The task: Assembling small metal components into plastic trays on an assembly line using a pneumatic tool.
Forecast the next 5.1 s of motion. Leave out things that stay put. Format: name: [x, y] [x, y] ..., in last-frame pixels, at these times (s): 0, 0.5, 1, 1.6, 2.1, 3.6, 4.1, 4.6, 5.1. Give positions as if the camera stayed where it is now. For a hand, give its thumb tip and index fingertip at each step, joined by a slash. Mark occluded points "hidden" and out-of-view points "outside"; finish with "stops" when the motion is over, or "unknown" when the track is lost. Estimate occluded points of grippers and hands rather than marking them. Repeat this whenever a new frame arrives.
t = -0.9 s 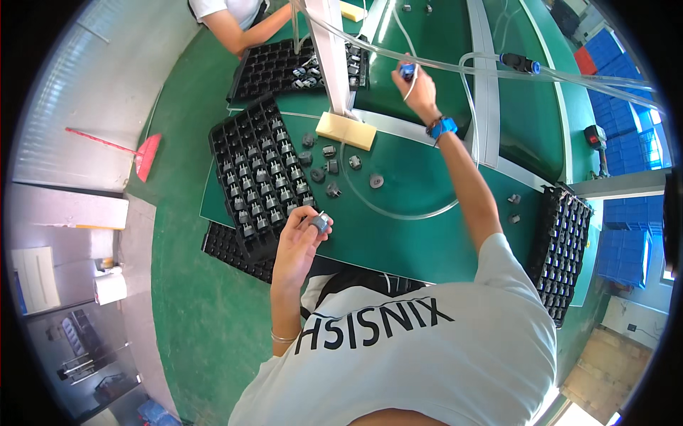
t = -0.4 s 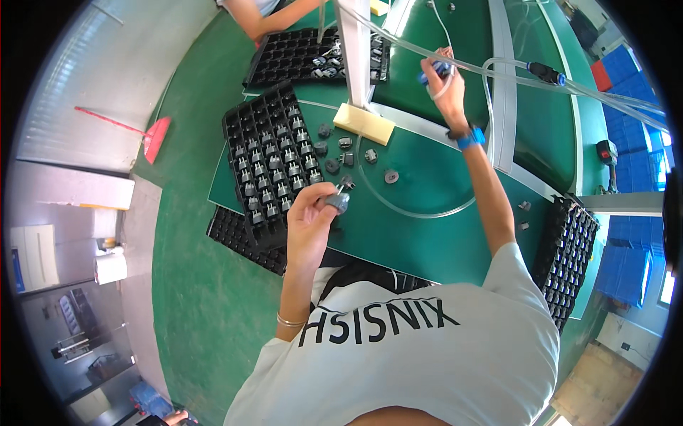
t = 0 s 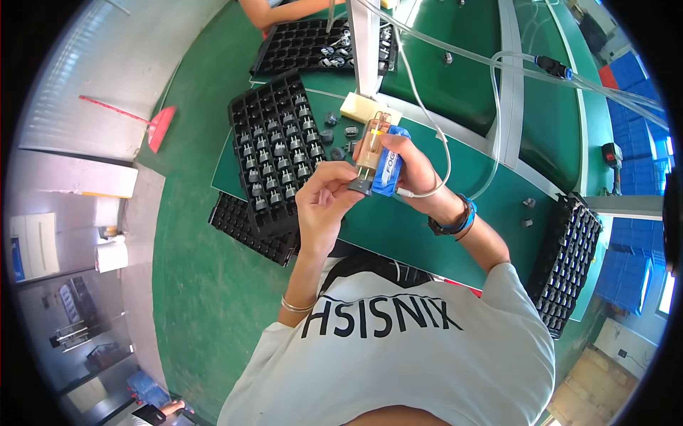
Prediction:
blue and amber corded tool: [382, 155] [386, 145] [382, 103] [378, 102] [453, 62] [388, 101] [380, 103] [388, 105] [381, 126]
small grey pronged plug: [361, 185] [364, 166] hidden hidden hidden [457, 44] stops
small grey pronged plug: hidden hidden [296, 104] [304, 96] [294, 186] hidden hidden hidden [364, 142]
small grey pronged plug: hidden hidden hidden hidden hidden hidden [297, 109] [314, 131] [336, 153]
left hand: [361, 196]/[350, 175] [361, 179]/[342, 154] [299, 106]/[297, 99] [298, 98]/[299, 93] [283, 189]/[286, 171] [293, 127]/[289, 114] [300, 113]/[300, 106] [302, 130]/[308, 123] [369, 153]/[357, 132]
right hand: [382, 138]/[358, 148] [393, 125]/[367, 128] [374, 111]/[382, 100] [365, 119]/[378, 92] [444, 59]/[452, 55] [377, 108]/[383, 98] [367, 119]/[379, 94] [375, 110]/[376, 97] [386, 113]/[360, 120]

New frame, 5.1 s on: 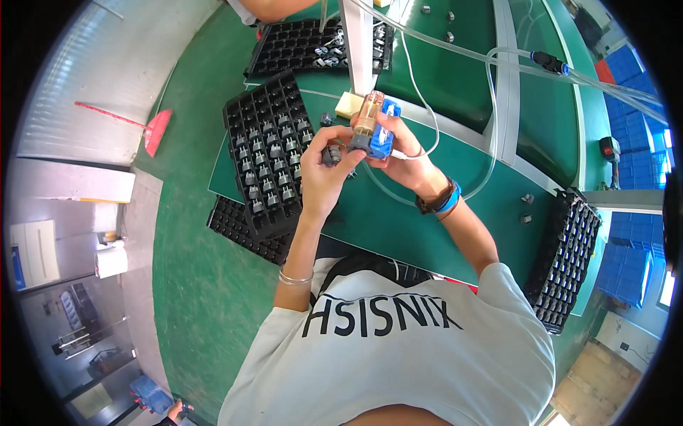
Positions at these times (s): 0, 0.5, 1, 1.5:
blue and amber corded tool: [377, 126] [381, 131] [385, 131] [385, 113]
small grey pronged plug: [332, 154] [329, 176] [337, 186] [422, 178]
left hand: [365, 153]/[352, 133] [363, 163]/[346, 149] [365, 166]/[357, 158] [443, 174]/[444, 170]
right hand: [382, 113]/[355, 120] [386, 121]/[355, 129] [385, 123]/[358, 126] [370, 125]/[372, 114]

